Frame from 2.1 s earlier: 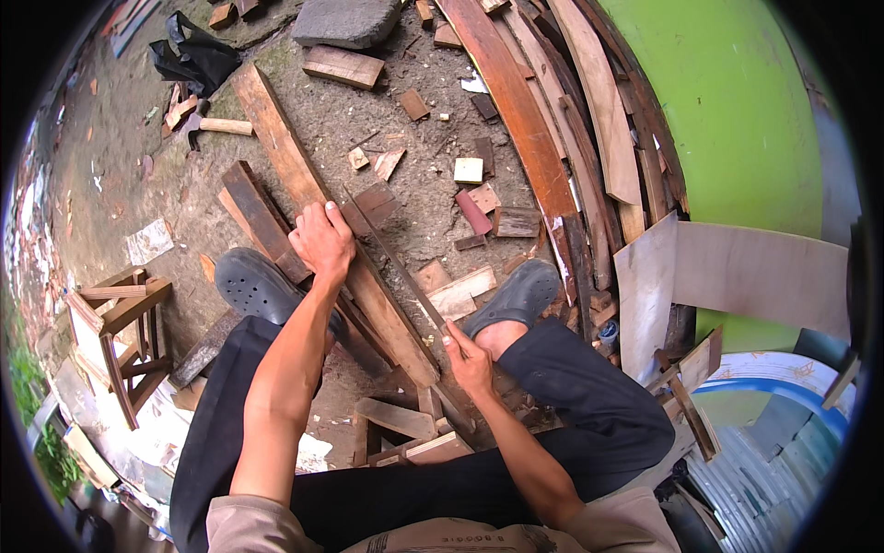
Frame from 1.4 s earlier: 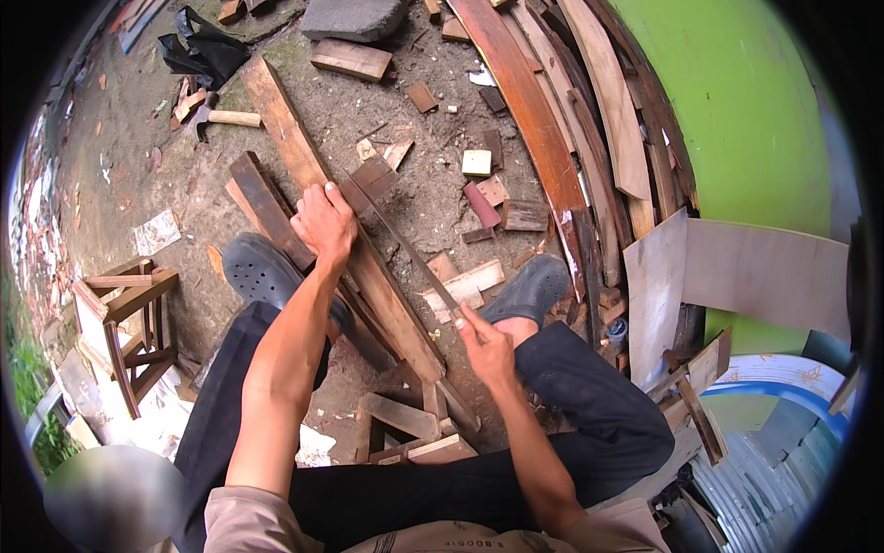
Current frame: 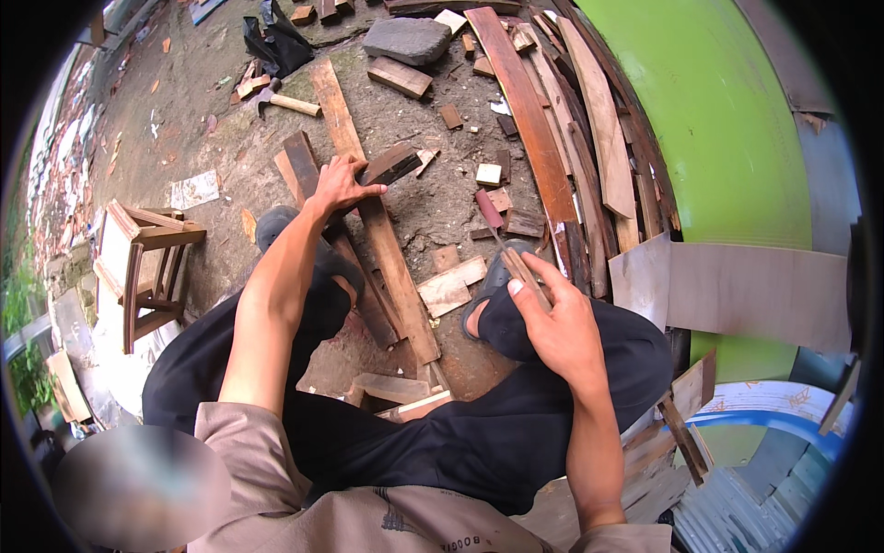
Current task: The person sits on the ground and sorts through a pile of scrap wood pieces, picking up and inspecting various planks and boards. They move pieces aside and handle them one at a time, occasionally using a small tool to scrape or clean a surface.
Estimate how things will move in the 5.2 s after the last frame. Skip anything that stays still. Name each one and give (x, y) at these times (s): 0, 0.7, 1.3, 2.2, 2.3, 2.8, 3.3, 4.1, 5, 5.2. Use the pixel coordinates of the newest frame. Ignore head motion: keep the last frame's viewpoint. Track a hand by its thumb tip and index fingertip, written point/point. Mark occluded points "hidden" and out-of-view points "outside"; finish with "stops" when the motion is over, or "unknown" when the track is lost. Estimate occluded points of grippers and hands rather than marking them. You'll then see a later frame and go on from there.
hand saw with wooden handle: (503, 249) (503, 247) (493, 251) (434, 245) (435, 244) (424, 257) (419, 265) (418, 273) (414, 264) (405, 219)
long dark wooden beam with notched end: (378, 169) (382, 158) (381, 167) (387, 170) (388, 169) (397, 183) (395, 189) (389, 189) (371, 199) (372, 199)
left hand: (383, 190)/(363, 161) (391, 156)/(381, 148) (395, 178)/(377, 157) (389, 185)/(376, 156) (386, 188)/(374, 158) (393, 202)/(384, 174) (391, 209)/(386, 175) (387, 211)/(372, 184) (362, 222)/(346, 199) (363, 221)/(347, 198)
right hand: (517, 284)/(530, 260) (515, 286)/(531, 264) (506, 296)/(521, 271) (467, 314)/(471, 270) (468, 316)/(473, 276) (442, 312)/(450, 272) (409, 340)/(436, 272) (405, 346)/(428, 278) (411, 333)/(424, 268) (395, 277)/(411, 228)

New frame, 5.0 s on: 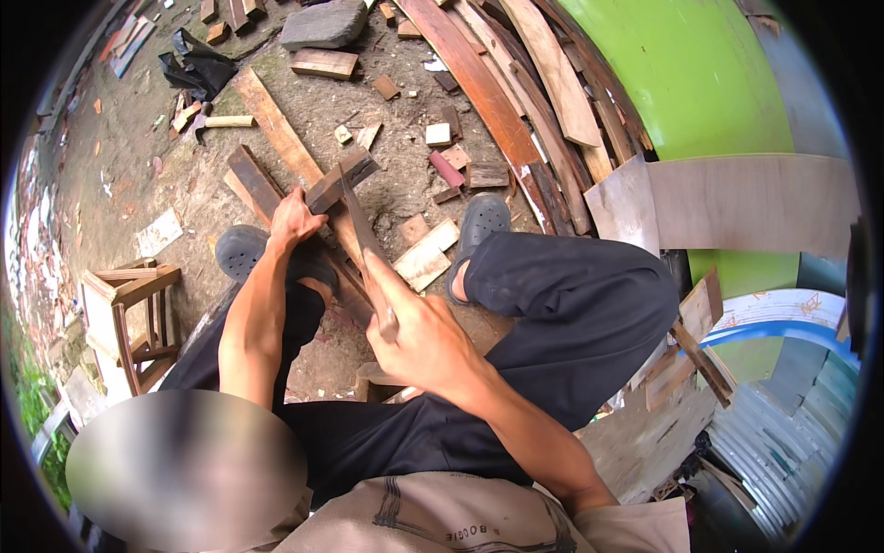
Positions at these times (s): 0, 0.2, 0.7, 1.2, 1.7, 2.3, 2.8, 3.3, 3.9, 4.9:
hand saw with wooden handle: (367, 249) (352, 204) (345, 191) (353, 233) (356, 220) (355, 223) (369, 260) (362, 248) (358, 218) (351, 219)
right hand: (381, 320)/(379, 250) (355, 266)/(361, 212) (354, 240)/(360, 190) (370, 305)/(370, 236) (366, 281)/(369, 223) (371, 287)/(370, 228) (388, 330)/(383, 260) (378, 316)/(378, 246) (382, 263)/(377, 214) (378, 271)/(369, 217)

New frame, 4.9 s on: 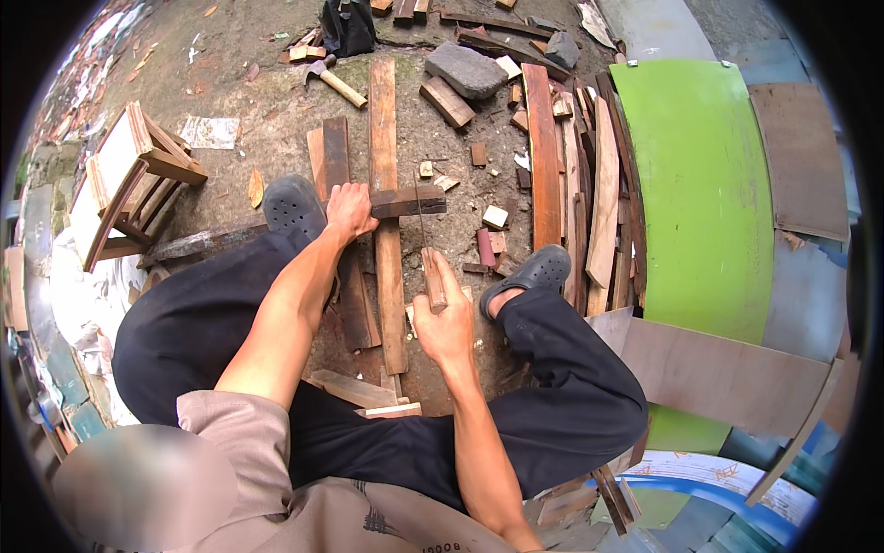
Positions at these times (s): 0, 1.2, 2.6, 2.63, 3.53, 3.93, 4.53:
hand saw with wooden handle: (425, 246) (431, 255) (424, 253) (422, 265) (431, 214) (428, 212) (429, 267)
right hand: (424, 299)/(438, 253) (416, 314)/(440, 264) (402, 308)/(429, 259) (402, 312)/(428, 262) (411, 270)/(437, 234) (413, 262)/(434, 227) (412, 315)/(441, 267)

